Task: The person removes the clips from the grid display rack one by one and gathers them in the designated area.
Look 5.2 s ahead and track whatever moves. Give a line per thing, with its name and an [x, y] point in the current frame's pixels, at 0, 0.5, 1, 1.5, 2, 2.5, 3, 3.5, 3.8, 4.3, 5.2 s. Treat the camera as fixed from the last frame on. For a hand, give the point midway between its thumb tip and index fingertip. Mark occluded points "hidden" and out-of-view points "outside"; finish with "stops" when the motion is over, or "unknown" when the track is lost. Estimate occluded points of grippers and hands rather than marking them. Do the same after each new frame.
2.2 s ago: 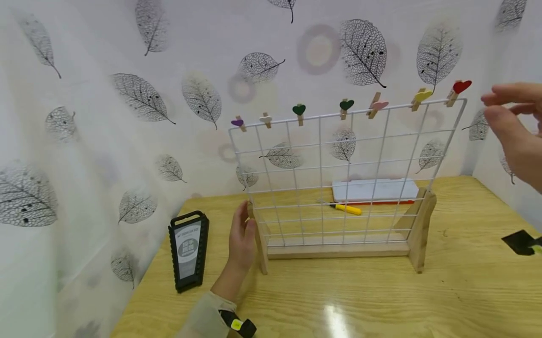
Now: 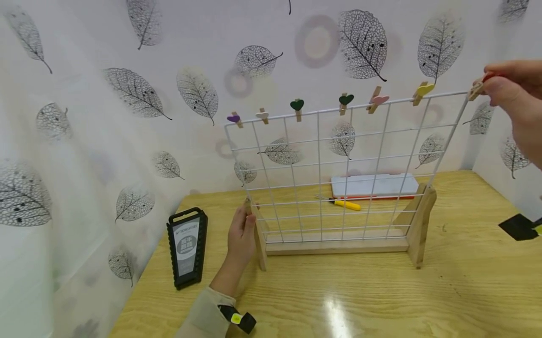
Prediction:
red heart clothespin: [480, 86] [457, 161] [419, 243] [408, 272] [408, 281] stops
right hand: [488, 71] [458, 154] [422, 238] [405, 271] [403, 278] [403, 269] [414, 220] [433, 126] [416, 87] [420, 81] [431, 79]

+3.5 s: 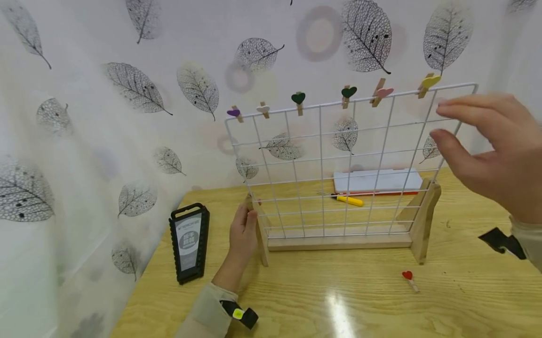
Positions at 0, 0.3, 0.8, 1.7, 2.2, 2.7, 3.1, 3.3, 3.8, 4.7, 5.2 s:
yellow heart clothespin: [429, 84] [429, 84] [428, 84] [430, 84] [438, 102] [413, 182] [393, 234] [387, 251] [379, 272] [383, 276] [381, 277]
right hand: [439, 120] [422, 79] [426, 73] [438, 71] [444, 94] [421, 180] [397, 234] [389, 251] [379, 271] [378, 266] [386, 214]

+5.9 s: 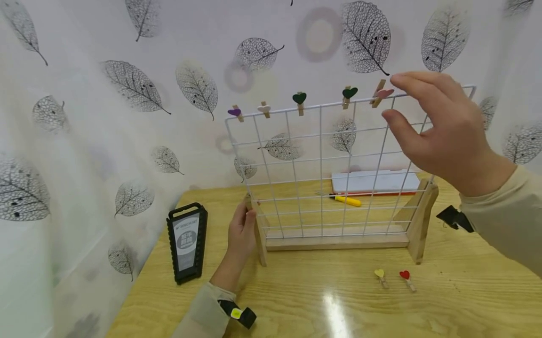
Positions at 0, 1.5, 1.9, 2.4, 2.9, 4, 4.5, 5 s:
pink heart clothespin: [381, 94] [381, 96] [381, 96] [388, 112] [370, 200] [362, 272] stops
right hand: [390, 96] [382, 91] [385, 91] [394, 113] [373, 200] [356, 271] [356, 273] [353, 214]

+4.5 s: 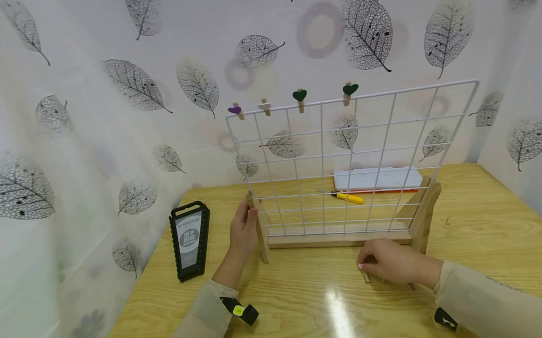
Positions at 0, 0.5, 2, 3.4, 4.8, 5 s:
green heart clothespin: [349, 93] [349, 93] [350, 97] [339, 223] [343, 271] [343, 271]
right hand: [358, 270] [354, 211] [351, 92] [338, 223] [334, 252] [329, 226]

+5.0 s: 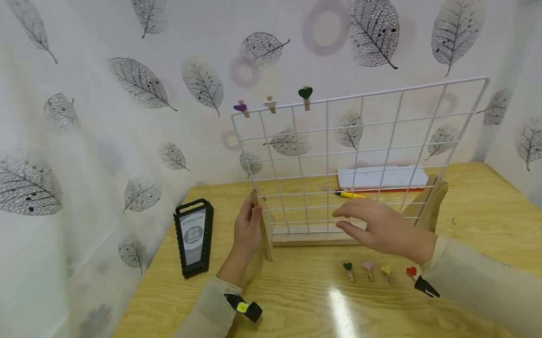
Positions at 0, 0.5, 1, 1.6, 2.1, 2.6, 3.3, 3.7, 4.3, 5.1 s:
green heart clothespin: [306, 97] [306, 97] [306, 95] [308, 100] [312, 98] [320, 187] [325, 262] [327, 266] stops
right hand: [333, 224] [336, 138] [303, 91] [304, 99] [311, 99] [318, 188] [323, 268] [324, 269] [321, 260] [285, 125]

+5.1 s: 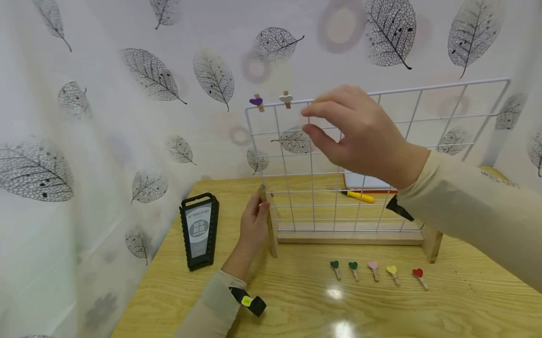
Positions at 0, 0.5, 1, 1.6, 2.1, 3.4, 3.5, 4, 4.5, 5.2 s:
white heart clothespin: [286, 100] [286, 98] [288, 101] [299, 144] [316, 238] [320, 266] stops
right hand: [303, 121] [283, 96] [286, 102] [295, 148] [311, 237] [306, 241] [298, 223] [266, 101] [255, 104] [257, 102]

